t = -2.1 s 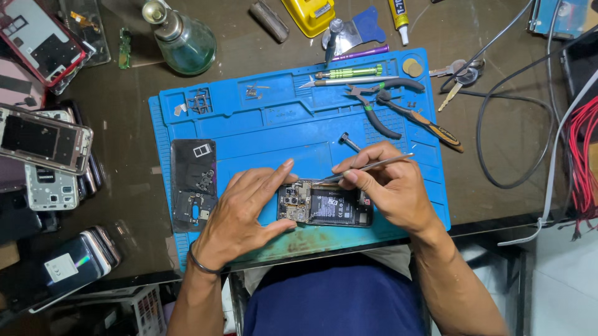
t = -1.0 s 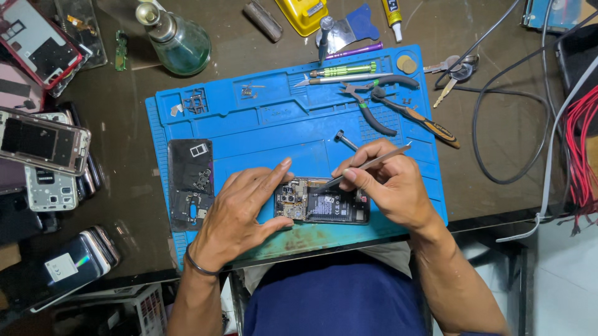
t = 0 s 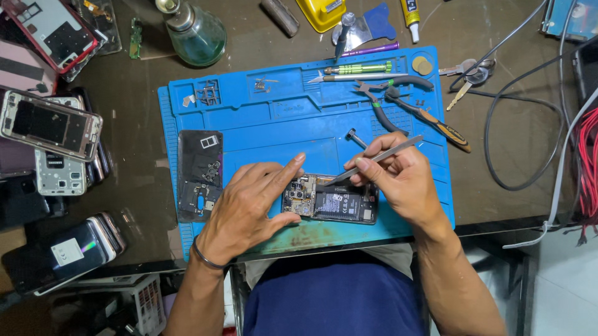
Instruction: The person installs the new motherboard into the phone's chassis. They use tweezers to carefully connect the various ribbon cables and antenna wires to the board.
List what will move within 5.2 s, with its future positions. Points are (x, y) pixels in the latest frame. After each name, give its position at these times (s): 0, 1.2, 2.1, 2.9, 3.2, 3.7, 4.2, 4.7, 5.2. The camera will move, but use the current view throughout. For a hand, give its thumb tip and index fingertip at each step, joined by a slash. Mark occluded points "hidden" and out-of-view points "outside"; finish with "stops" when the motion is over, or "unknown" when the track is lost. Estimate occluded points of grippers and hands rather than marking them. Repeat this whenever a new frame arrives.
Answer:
opened smartphone with exposed motherboard: (329, 199) (328, 199) (319, 203) (312, 204) (309, 201) (310, 198) (308, 197) (298, 206) (321, 200)
metal tweezers: (373, 161) (342, 172) (350, 190) (336, 223) (332, 221) (324, 224) (311, 199) (346, 198) (355, 207)
left hand: (300, 226)/(300, 160) (299, 224)/(301, 161) (298, 221)/(304, 165) (295, 217)/(287, 166) (294, 218)/(285, 166) (284, 226)/(274, 209) (281, 225)/(276, 214) (268, 225)/(265, 208) (274, 223)/(261, 217)
right hand: (360, 163)/(370, 156) (329, 181)/(330, 172) (338, 199)/(338, 194) (343, 208)/(307, 200) (337, 207)/(306, 199) (333, 212)/(303, 199) (327, 187)/(292, 181) (349, 200)/(331, 165) (339, 232)/(349, 186)

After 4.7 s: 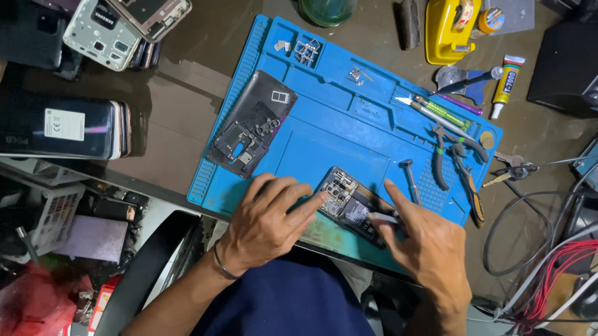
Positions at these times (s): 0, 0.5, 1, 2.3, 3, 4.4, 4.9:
opened smartphone with exposed motherboard: (358, 207) (355, 208) (363, 216) (344, 202) (354, 191) (355, 184) (356, 185)
metal tweezers: (392, 220) (394, 231) (409, 230) (433, 250) (453, 194) (450, 190) (450, 190)
left hand: (313, 209)/(325, 193) (316, 209)/(308, 198) (341, 273)/(343, 227) (319, 192)/(354, 175) (326, 212)/(363, 161) (351, 216)/(373, 188) (352, 218)/(371, 185)
right hand: (383, 221)/(389, 184) (359, 245)/(387, 208) (363, 245)/(408, 223) (424, 249)/(408, 240) (452, 201)/(461, 187) (404, 190)/(385, 173) (429, 197)/(398, 181)

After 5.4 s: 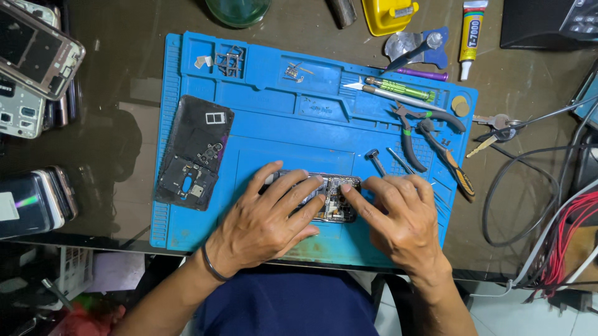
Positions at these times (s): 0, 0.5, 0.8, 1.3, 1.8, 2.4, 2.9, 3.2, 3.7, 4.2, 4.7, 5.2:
left hand: (319, 227)/(320, 196) (317, 223)/(317, 196) (317, 221)/(316, 195) (313, 222)/(315, 198) (314, 223)/(315, 198) (312, 221)/(314, 198) (310, 222)/(313, 198) (314, 226)/(317, 192) (312, 222)/(315, 213) (313, 224)/(314, 209) (312, 225)/(318, 213) (312, 224)/(319, 213)
right hand: (379, 193)/(343, 186) (352, 204)/(330, 187) (355, 201)/(330, 187) (355, 202)/(328, 189) (352, 202)/(329, 190) (343, 201)/(330, 185) (338, 208)/(326, 189) (341, 208)/(332, 205) (349, 243)/(334, 231) (352, 237)/(330, 217) stops

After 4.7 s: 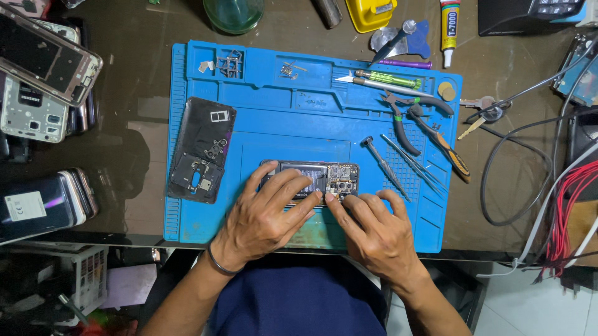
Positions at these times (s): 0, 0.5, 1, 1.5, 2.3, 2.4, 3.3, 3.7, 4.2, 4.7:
metal tweezers: (413, 163) (413, 163) (413, 163) (413, 163) (413, 163) (413, 163) (446, 177) (434, 181) (432, 153) (438, 122)
left hand: (313, 206)/(317, 194) (313, 205)/(318, 194) (313, 206)/(317, 195) (311, 206)/(317, 195) (306, 206)/(315, 202) (311, 205)/(309, 205) (313, 178)/(313, 165) (323, 160)/(323, 161) (324, 161)/(326, 161) (322, 186)/(325, 179)
right hand: (351, 213)/(328, 194) (350, 214)/(328, 193) (349, 214)/(328, 194) (351, 212)/(327, 193) (373, 217)/(359, 203) (392, 195)/(391, 183) (415, 182)/(437, 168) (398, 173)/(414, 167) (392, 156)/(405, 146) (395, 146)/(393, 133)

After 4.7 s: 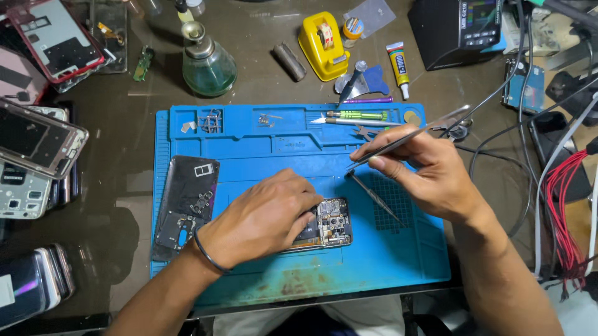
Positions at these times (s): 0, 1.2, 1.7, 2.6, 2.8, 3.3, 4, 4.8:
opened smartphone with exposed motherboard: (301, 226) (307, 225) (307, 224) (310, 222) stops
metal tweezers: (407, 137) (373, 170) (369, 172) (367, 174) (367, 172) (368, 170) (369, 191) (369, 193)
left hand: (313, 218)/(315, 212) (318, 209)/(324, 199) (316, 209)/(322, 201) (321, 208)/(323, 205) (321, 209)/(327, 202) (321, 211)/(327, 201) (325, 209)/(326, 201) (326, 208)/(326, 202)
right hand: (372, 163)/(368, 152) (354, 193)/(350, 188) (350, 195)/(347, 191) (350, 191)/(346, 189) (349, 191)/(346, 188) (350, 190)/(348, 187) (352, 200)/(346, 191) (352, 200)/(346, 195)

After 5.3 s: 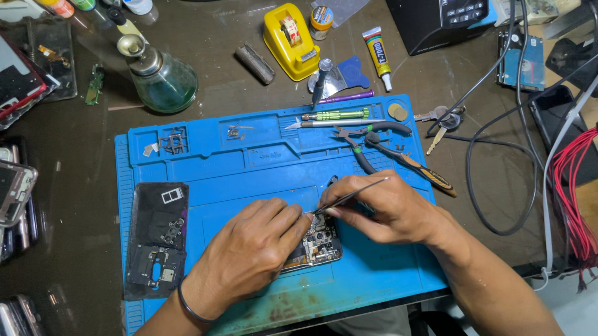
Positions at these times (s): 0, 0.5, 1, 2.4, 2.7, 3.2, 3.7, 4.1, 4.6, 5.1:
metal tweezers: (349, 196) (351, 193) (353, 193) (350, 195) (350, 194) (346, 198) (340, 201) (338, 189) (337, 184) (337, 189)
left hand: (300, 230)/(305, 219) (300, 232)/(309, 218) (298, 237)/(310, 217) (277, 218)/(275, 225) (268, 221)/(280, 224) (278, 225)/(288, 221) (282, 233)/(263, 228) (284, 237)/(266, 225) (285, 235)/(271, 227) (284, 229)/(281, 225)
right hand: (333, 210)/(329, 205) (333, 209)/(330, 204) (337, 208)/(330, 202) (333, 211)/(326, 203) (332, 211)/(325, 203) (328, 214)/(319, 205) (322, 216)/(316, 206) (316, 210)/(313, 207) stops

